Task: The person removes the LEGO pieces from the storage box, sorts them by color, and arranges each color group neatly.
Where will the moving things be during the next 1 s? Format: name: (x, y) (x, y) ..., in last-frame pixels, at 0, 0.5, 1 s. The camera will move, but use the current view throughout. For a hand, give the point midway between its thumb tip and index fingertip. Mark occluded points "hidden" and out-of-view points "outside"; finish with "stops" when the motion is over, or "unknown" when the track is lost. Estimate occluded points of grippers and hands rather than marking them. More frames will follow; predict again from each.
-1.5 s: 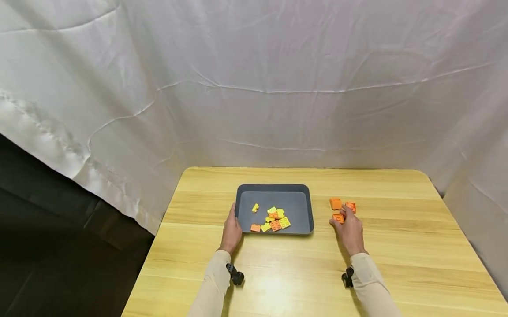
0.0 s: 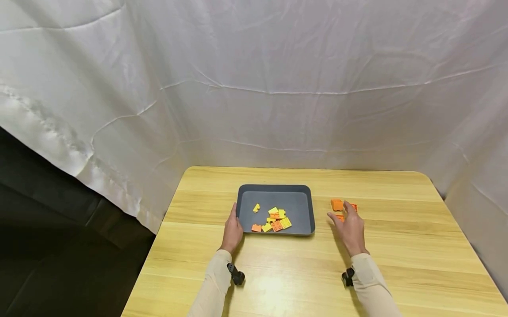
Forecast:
right hand: (338, 208) (326, 203) (307, 203)

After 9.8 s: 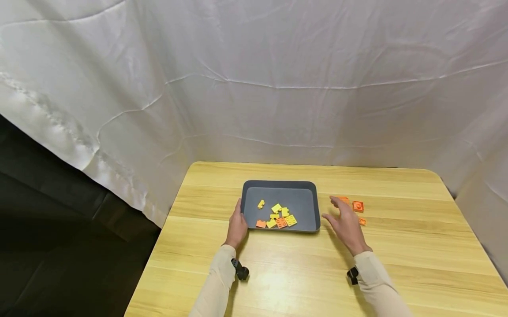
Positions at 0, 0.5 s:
right hand: (328, 206) (303, 207)

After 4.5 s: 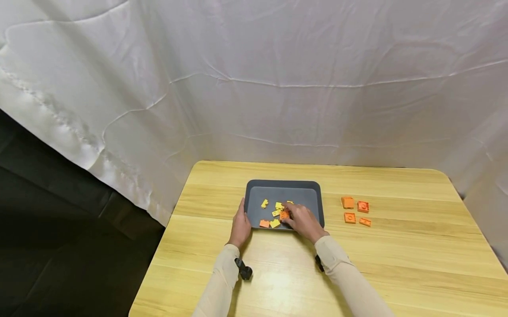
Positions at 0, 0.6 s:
orange four-stud LEGO plate: (284, 215) (295, 211)
right hand: (282, 212) (293, 208)

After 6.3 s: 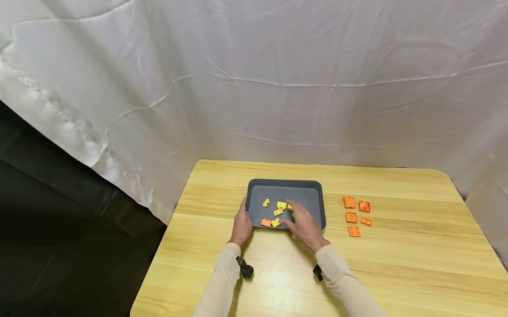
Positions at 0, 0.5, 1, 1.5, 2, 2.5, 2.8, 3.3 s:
right hand: (284, 210) (277, 211) (270, 212) (266, 214) (264, 215) stops

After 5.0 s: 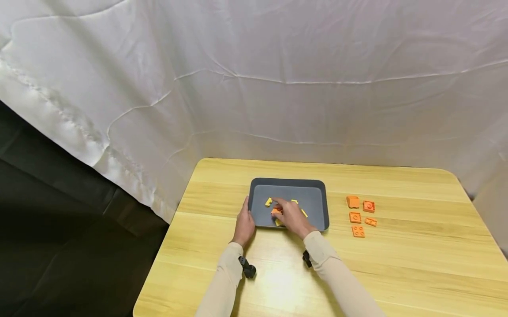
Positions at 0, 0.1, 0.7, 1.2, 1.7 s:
small orange LEGO brick: (276, 211) (277, 210) (287, 208) (300, 205) hidden
right hand: (273, 206) (274, 206) (285, 205) (296, 202) unknown

